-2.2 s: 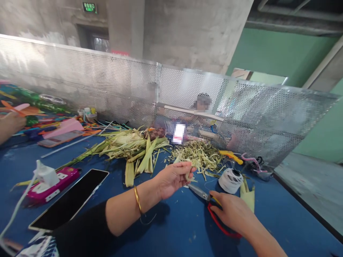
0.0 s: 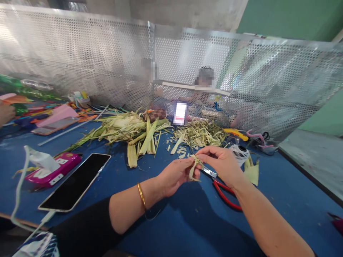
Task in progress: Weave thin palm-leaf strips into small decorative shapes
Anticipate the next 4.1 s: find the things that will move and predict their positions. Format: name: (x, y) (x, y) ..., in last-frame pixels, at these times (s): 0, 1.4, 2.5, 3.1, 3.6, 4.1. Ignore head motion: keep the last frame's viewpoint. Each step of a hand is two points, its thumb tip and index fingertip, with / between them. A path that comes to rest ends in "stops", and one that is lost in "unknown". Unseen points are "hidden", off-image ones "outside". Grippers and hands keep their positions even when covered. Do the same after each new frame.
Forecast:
small folded leaf piece: (195, 165) (190, 159) (187, 159) (189, 159) (185, 152) (185, 158)
left hand: (197, 157)/(199, 167) (196, 156)/(192, 165) (191, 154)/(188, 155) (191, 152)/(186, 157) (189, 151)/(185, 155) (188, 151)/(184, 154)
right hand: (197, 156)/(195, 158) (195, 157)/(191, 151) (185, 162)/(188, 166) (194, 160)/(191, 158) (197, 152)/(195, 155) (189, 160)/(189, 165)

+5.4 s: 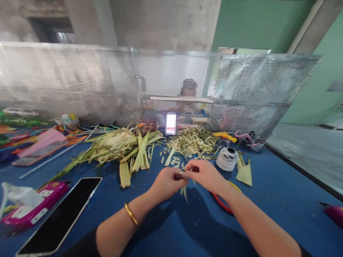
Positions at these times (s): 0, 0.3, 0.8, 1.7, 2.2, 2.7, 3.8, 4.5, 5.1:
red and yellow scissors: (219, 197) (219, 197) (216, 186) (202, 194) (180, 201) (160, 197) (246, 234) (238, 161) (245, 167)
small folded leaf piece: (183, 181) (196, 223) hidden hidden hidden hidden hidden hidden hidden
left hand: (187, 181)/(183, 185) (174, 170)/(174, 168) (172, 174)/(173, 171) (143, 149)/(147, 150) (101, 157)/(120, 162) (93, 160)/(118, 168) (116, 161)/(128, 172) outside/(234, 224) (196, 192)/(207, 178)
right hand: (184, 172)/(186, 173) (189, 207)/(188, 201) (212, 184)/(209, 181) (213, 194)/(202, 186) (196, 200)/(182, 190) (178, 200)/(167, 193) (261, 239)/(234, 226) (243, 172)/(233, 161) (248, 174)/(234, 165)

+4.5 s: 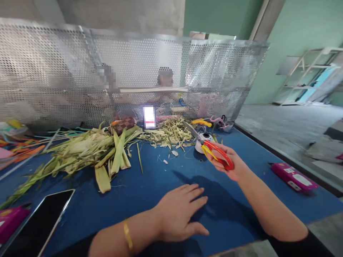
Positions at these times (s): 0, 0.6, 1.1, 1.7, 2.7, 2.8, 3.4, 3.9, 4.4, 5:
red and yellow scissors: (208, 146) (214, 150) (208, 156) (198, 169) (199, 174) stops
thin green leaf strip: (140, 158) (140, 158) (140, 158) (140, 158) (164, 166) (165, 168) (160, 165) (156, 160) (153, 162) (156, 165)
left hand: (208, 232)/(208, 198) (178, 180)/(187, 165) (169, 161)/(167, 160) (144, 163)/(143, 173) (150, 174)/(153, 176) (153, 177)/(155, 181) (158, 173)/(156, 178) (159, 167)/(157, 169) (157, 164)/(155, 169) (156, 163)/(156, 169)
right hand: (213, 154)/(205, 146) (216, 156)/(206, 149) (210, 162)/(200, 153) (197, 171)/(194, 167) (167, 163)/(167, 168) (171, 160)/(169, 165) (160, 178)/(164, 180) (169, 161)/(171, 162) (156, 179)/(160, 183) (156, 182)/(158, 184)

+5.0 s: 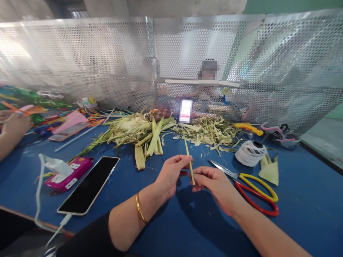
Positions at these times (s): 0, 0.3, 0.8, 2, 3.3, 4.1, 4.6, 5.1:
thin green leaf strip: (189, 159) (192, 156) (197, 155) (183, 157) (186, 170) (188, 182) stops
wide pale green husk: (154, 138) (154, 138) (154, 138) (154, 138) (154, 138) (154, 121) (195, 147) (203, 158)
left hand: (194, 156)/(191, 163) (205, 168)/(194, 171) (205, 167)/(196, 175) (195, 162)/(193, 167) (152, 133)/(150, 134) (147, 133)/(148, 131) (195, 161)/(194, 163) (200, 166)/(199, 169)
right hand: (191, 176)/(191, 180) (193, 173)/(193, 176) (190, 175)/(197, 175) (192, 168)/(198, 177) (205, 172)/(208, 182) (195, 173)/(204, 184) (197, 164)/(197, 166) (203, 164)/(202, 163)

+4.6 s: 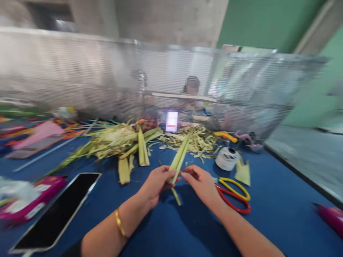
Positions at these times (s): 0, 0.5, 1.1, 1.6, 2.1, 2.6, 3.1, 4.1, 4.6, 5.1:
wide pale green husk: (180, 157) (188, 168) (180, 170) (189, 178) (187, 177) (189, 174) (185, 178) (193, 174) (200, 182) (190, 173)
tapered green husk strip: hidden hidden hidden hidden hidden hidden hidden (179, 189) (170, 187) (167, 182)
left hand: (180, 172)/(179, 173) (185, 176)/(184, 179) (181, 177)/(180, 177) (187, 186)/(186, 186) (182, 183)/(177, 186) (176, 175)/(176, 180) (175, 172)/(176, 179) (180, 174)/(181, 176) (177, 169)/(178, 174) (169, 160)/(170, 167)
right hand: (182, 174)/(182, 176) (187, 174)/(187, 173) (186, 176)/(182, 172) (186, 176)/(186, 177) (186, 175)/(186, 176) (187, 174)/(186, 175) (185, 175)/(184, 176) (189, 172)/(187, 171) (196, 172)/(197, 180) unknown

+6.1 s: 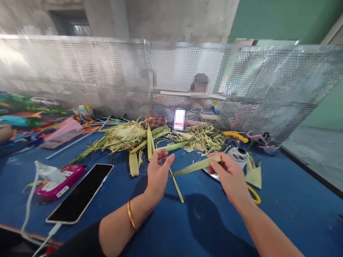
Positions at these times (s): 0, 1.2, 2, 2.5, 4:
tapered green husk strip: (196, 166) (191, 193) (197, 201) (197, 208) (193, 207)
left hand: (176, 158)/(173, 155) (194, 169)/(189, 173) (195, 169)/(191, 172) (197, 174)/(196, 179) (195, 172)/(195, 177)
right hand: (209, 161)/(206, 159) (191, 177)/(194, 167) (192, 174)/(194, 176) (195, 171)/(194, 175) (196, 171)/(197, 176)

